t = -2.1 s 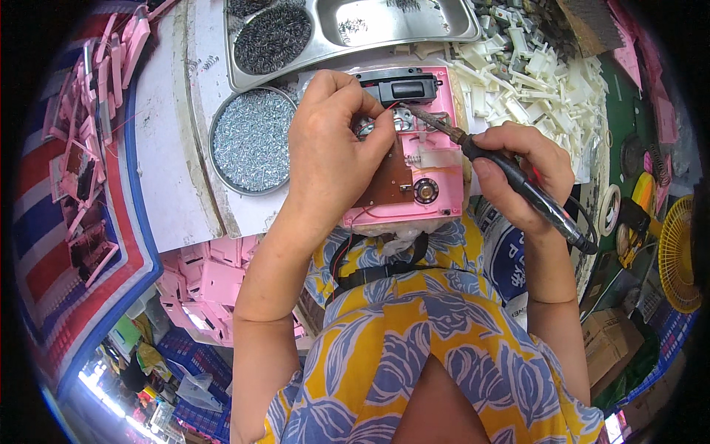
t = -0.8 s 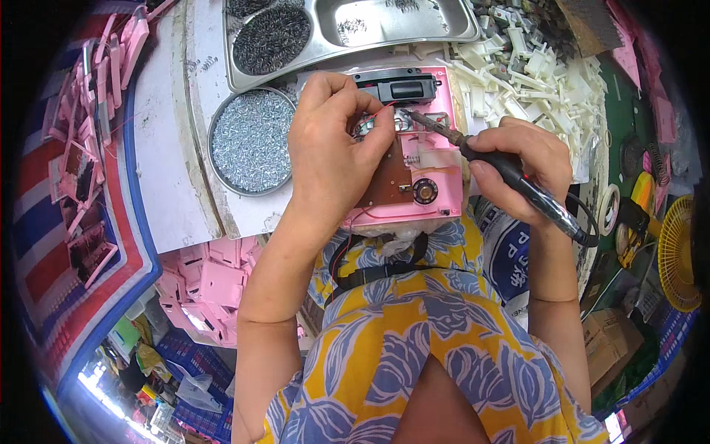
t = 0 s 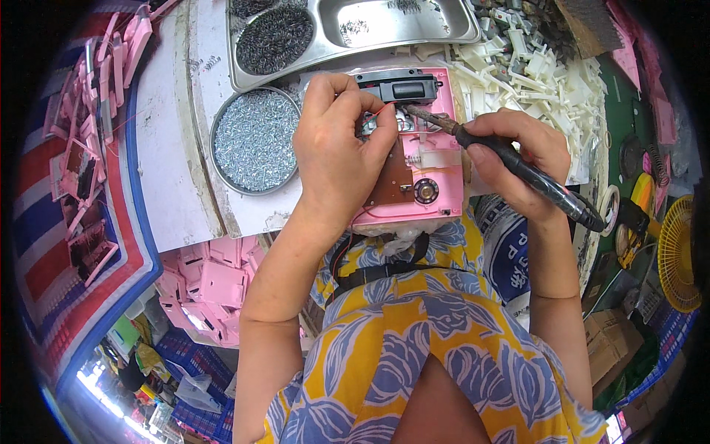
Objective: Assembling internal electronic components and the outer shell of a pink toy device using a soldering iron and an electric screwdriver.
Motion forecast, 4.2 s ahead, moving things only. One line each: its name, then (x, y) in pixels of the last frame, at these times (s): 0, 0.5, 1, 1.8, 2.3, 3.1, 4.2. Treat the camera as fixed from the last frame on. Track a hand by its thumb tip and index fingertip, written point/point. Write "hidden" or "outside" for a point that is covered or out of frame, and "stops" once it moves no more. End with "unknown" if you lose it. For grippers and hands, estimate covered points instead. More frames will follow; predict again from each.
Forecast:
black soldering iron: (513, 162) (529, 181) (525, 183) (575, 177) (552, 171) (556, 223) (552, 222)
left hand: (387, 111)/(376, 110) (383, 108)/(374, 107) (382, 113)/(373, 106) (434, 179)/(435, 165) (418, 167)/(419, 161) (423, 179)/(421, 171) (419, 186)/(426, 175)
right hand: (468, 155)/(473, 129) (497, 175)/(503, 150) (492, 176)/(501, 152) (558, 171)/(569, 147) (515, 171)/(531, 127) (532, 216)/(535, 191) (531, 223)/(534, 199)

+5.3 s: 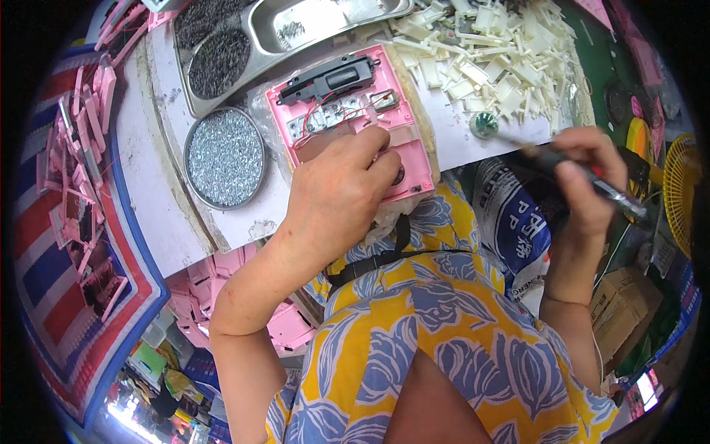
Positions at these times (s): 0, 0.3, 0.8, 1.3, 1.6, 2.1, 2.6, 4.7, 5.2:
black soldering iron: (568, 170) (673, 212) (664, 157) hidden hidden hidden hidden hidden hidden
left hand: (379, 180)/(387, 164) (370, 172)/(381, 159) (370, 170)/(370, 152) (370, 186)/(376, 159) (378, 134)/(384, 111) (353, 125)/(364, 97) (354, 126)/(372, 100) (364, 195)/(382, 115) (315, 142)/(286, 84)
right hand: (568, 169)/(566, 141) (672, 187)/(672, 187) (659, 136)/(657, 134) (422, 184)/(416, 160) (415, 177)/(413, 150) (388, 98)/(411, 93) (395, 102)/(406, 92) unknown

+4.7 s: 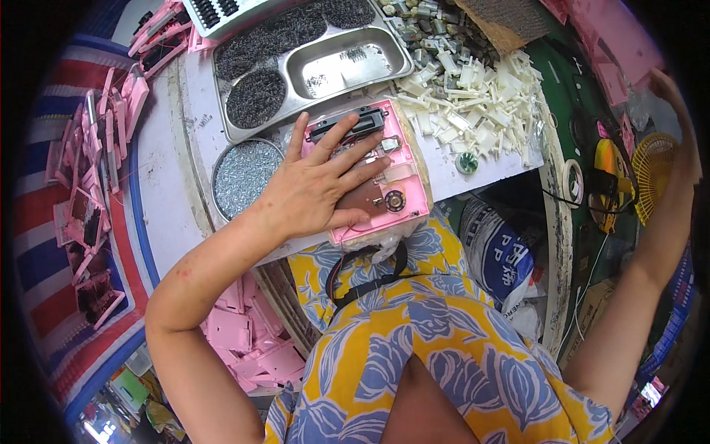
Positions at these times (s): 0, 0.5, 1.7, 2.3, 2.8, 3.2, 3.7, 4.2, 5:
pink plastic back cover: hidden (343, 125) (362, 179) stops
grey electric screwdriver: hidden hidden hidden outside (479, 93) (452, 87) (560, 201) (536, 229) (549, 122)
left hand: (368, 223)/(384, 158) (344, 172)/(318, 127) (341, 227)/(319, 189) (253, 176)/(246, 186) (345, 199)/(338, 196) (276, 183)/(264, 176) (295, 177)/(279, 185) (399, 225)/(399, 215) (384, 186)/(371, 193)
right hand: (642, 72)/(645, 72) (453, 141)/(445, 102) (416, 204)/(397, 166) outside (370, 148)/(336, 108) (338, 145)/(321, 102) (478, 226)/(479, 179) (442, 245)/(440, 220) (464, 139)/(461, 103)

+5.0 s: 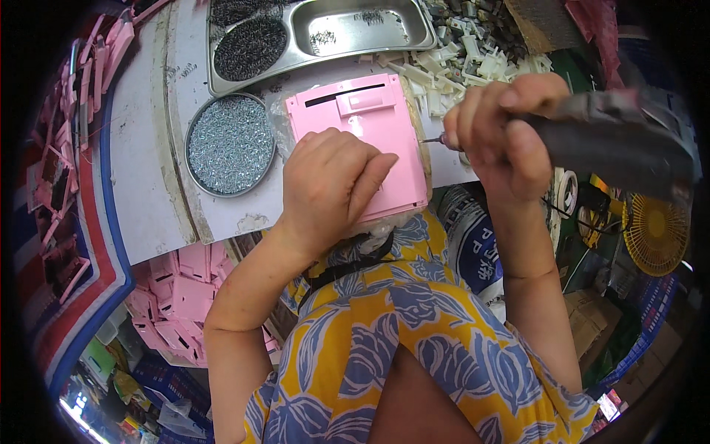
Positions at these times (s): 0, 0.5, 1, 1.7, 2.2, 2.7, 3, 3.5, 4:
grey electric screwdriver: (588, 139) (550, 69) outside hidden (128, 47) (69, 101) (112, 75) hidden (80, 184)
left hand: (386, 164)/(372, 170) (393, 171)/(389, 166) (310, 120)/(296, 110) (232, 127)/(229, 126) (311, 160)/(299, 151) (235, 145)/(234, 135) (277, 149)/(269, 146) (306, 148)/(293, 144) (254, 148)/(244, 148)
right hand: (510, 135)/(511, 94) (517, 126)/(496, 68) (515, 69)/(504, 23) outside (256, 72)/(217, 28) (271, 34)/(260, 23) (252, 64)/(252, 47) (243, 68)/(219, 44) (242, 159)/(255, 124)

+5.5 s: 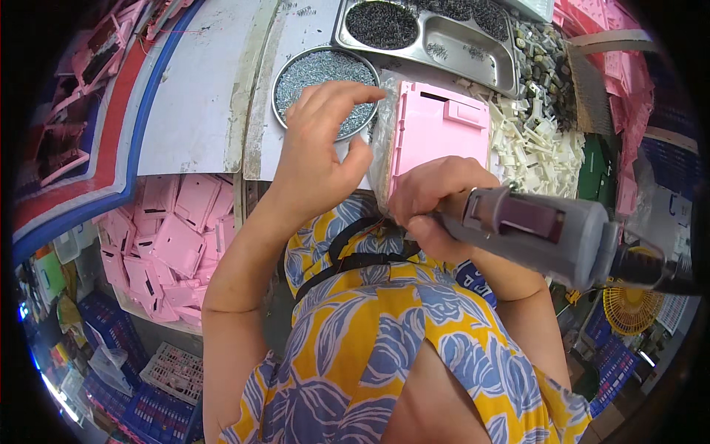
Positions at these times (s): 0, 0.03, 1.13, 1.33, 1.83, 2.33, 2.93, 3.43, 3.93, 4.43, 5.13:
grey electric screwdriver: (521, 231) (524, 233) (651, 122) (624, 60) hidden hidden hidden hidden hidden hidden hidden
pink toy housing with circuit board: hidden hidden hidden hidden (92, 51) hidden (459, 173) (442, 148) stops
left hand: (351, 137)/(376, 97) (356, 134)/(380, 98) (137, 269)/(122, 289) (109, 178)/(78, 196) (103, 65)/(104, 72) unknown
right hand: (402, 220)/(418, 203) (401, 220)/(415, 205) (605, 115)/(600, 60) (571, 90)/(592, 52) (582, 95)/(612, 77) (622, 129)/(649, 122) (485, 141)/(450, 153) (465, 146)/(478, 142) (479, 225)/(492, 188) (463, 212)/(457, 196) (455, 223)/(439, 204)

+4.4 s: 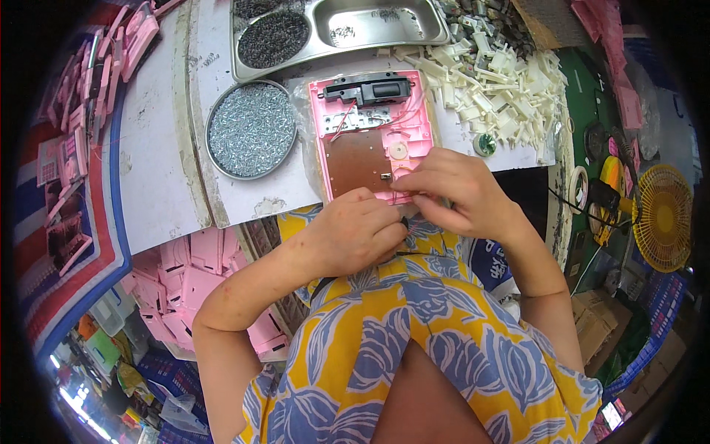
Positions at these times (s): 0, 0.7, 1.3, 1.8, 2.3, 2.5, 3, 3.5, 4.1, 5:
left hand: (397, 239)/(393, 235) (398, 268)/(390, 245) (324, 233)/(318, 223) (341, 220)/(338, 204) (345, 222)/(349, 209) (345, 227)/(347, 213) (340, 218)/(340, 205) (335, 221)/(337, 206) (337, 223)/(337, 208) (383, 25)/(376, 17)
right hand: (425, 195)/(410, 181) (425, 206)/(398, 193) (361, 223)/(352, 203) (361, 212)/(362, 199) outside outside unknown

